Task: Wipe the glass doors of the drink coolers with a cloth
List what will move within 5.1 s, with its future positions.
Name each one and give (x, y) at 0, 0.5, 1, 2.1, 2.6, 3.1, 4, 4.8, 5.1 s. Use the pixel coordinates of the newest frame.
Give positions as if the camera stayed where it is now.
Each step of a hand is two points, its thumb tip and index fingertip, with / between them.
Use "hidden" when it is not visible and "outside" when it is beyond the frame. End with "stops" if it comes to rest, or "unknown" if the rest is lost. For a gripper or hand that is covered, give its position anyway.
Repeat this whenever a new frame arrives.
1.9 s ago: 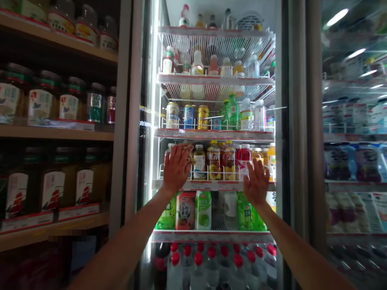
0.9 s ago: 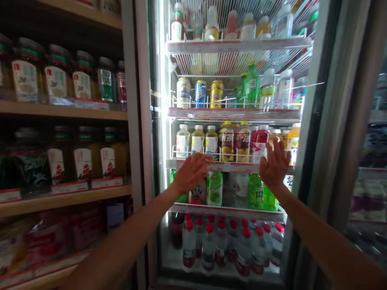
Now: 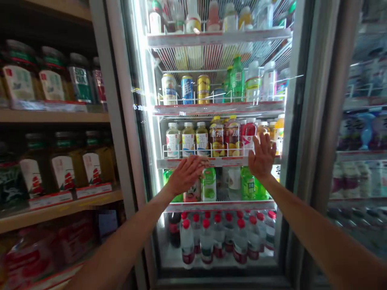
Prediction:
small brownish cleaning cloth: (197, 165) (184, 165) (157, 155) (188, 193) (196, 190) (216, 165) (260, 153) (259, 176) (221, 175)
left hand: (190, 170)/(198, 161) (182, 173)/(188, 162) (173, 168)/(171, 154) (184, 198)/(192, 191) (191, 192)/(201, 186) (215, 177)/(224, 169) (260, 168)/(271, 160) (256, 182)/(267, 177) (216, 181)/(225, 173)
right hand: (249, 151)/(252, 136) (249, 151)/(252, 136) (249, 151)/(253, 135) (226, 169)/(224, 155) (234, 173)/(231, 158) (251, 177)/(248, 162) (286, 186)/(292, 170) (302, 185)/(311, 167) (257, 179)/(261, 162)

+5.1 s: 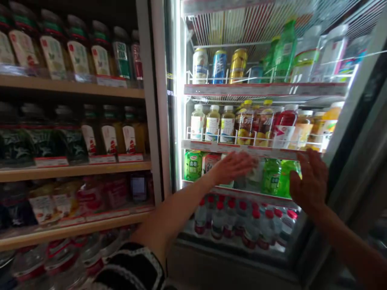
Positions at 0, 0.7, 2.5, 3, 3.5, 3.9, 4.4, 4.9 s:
small brownish cleaning cloth: (245, 162) (182, 141) (280, 127) (276, 117) (255, 115) (305, 103) (313, 93) (324, 100)
left hand: (238, 167)/(250, 161) (188, 158)/(189, 147) (203, 147)/(194, 131) stops
right hand: (289, 172)/(299, 153) (232, 156)/(231, 141) (266, 141)/(271, 121) (263, 134)/(266, 117) (246, 132)/(244, 117) (253, 123)/(247, 112) (276, 111)/(286, 93) (293, 114)/(301, 98)

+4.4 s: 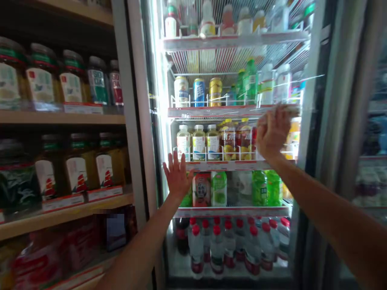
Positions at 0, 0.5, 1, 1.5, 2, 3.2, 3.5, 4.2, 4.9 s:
small brownish cleaning cloth: (281, 115) (289, 120) (284, 113) (262, 115) (252, 105) (264, 89) (225, 101) (221, 105) (230, 106)
right hand: (255, 129)/(260, 115) (268, 131)/(272, 118) (262, 129)/(265, 112) (251, 127)/(255, 108) (240, 116)/(246, 97) (255, 101)/(255, 83) (228, 113)/(222, 97) (227, 120)/(218, 106) (236, 119)/(226, 106)

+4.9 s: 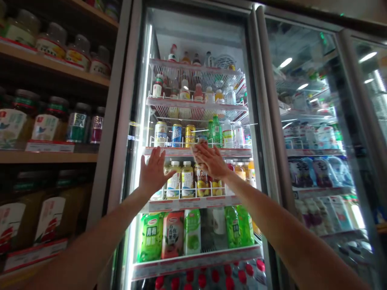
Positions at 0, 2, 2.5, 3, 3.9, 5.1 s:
small brownish cleaning cloth: (200, 151) hidden hidden hidden (255, 192) (147, 222)
left hand: (174, 168)/(164, 151) (176, 172)/(165, 158) (176, 176)/(167, 161) (177, 191)/(170, 176) (180, 214)/(171, 196) (116, 286)/(119, 256)

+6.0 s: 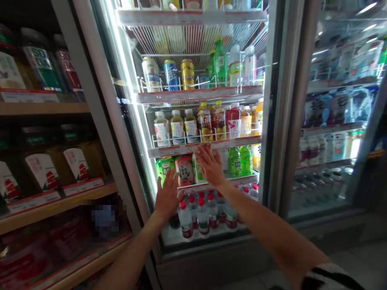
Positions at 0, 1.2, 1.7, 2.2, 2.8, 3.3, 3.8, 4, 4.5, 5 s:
small brownish cleaning cloth: (204, 152) (238, 164) (269, 153) (265, 145) (229, 159) (210, 167) (203, 160) (203, 141) (187, 156) (178, 158)
left hand: (182, 189)/(179, 173) (212, 183)/(210, 168) (218, 179)/(216, 165) (206, 182)/(204, 168) (194, 182)/(192, 168) (189, 181)/(186, 166) (182, 178)/(178, 162) (179, 176)/(176, 161) (172, 175)/(167, 160) (166, 173)/(163, 158)
right hand: (201, 171)/(194, 160) (237, 173)/(232, 163) (259, 164)/(262, 152) (253, 158)/(256, 146) (229, 168)/(225, 156) (213, 172)/(204, 162) (206, 168)/(195, 158) (203, 160)/(194, 149) (192, 165)/(180, 156) (181, 167)/(170, 157)

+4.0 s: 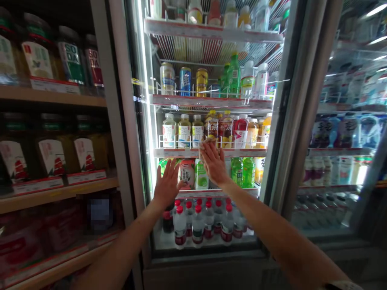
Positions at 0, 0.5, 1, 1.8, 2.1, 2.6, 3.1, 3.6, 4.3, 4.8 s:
small brownish cleaning cloth: (209, 147) (192, 160) (182, 161) (150, 143) (196, 147) (194, 145) (190, 143) (175, 130) (205, 163) (195, 153)
left hand: (181, 179)/(180, 164) (174, 177)/(172, 162) (169, 175)/(168, 159) (166, 151)/(160, 137) (197, 157)/(200, 145) (193, 152)/(199, 142) (191, 152)/(197, 142) (184, 143)/(187, 131) (196, 162)/(207, 157) (191, 158)/(200, 152)
right hand: (206, 166)/(199, 154) (195, 170)/(185, 159) (184, 170)/(175, 159) (217, 152)/(219, 137) stops

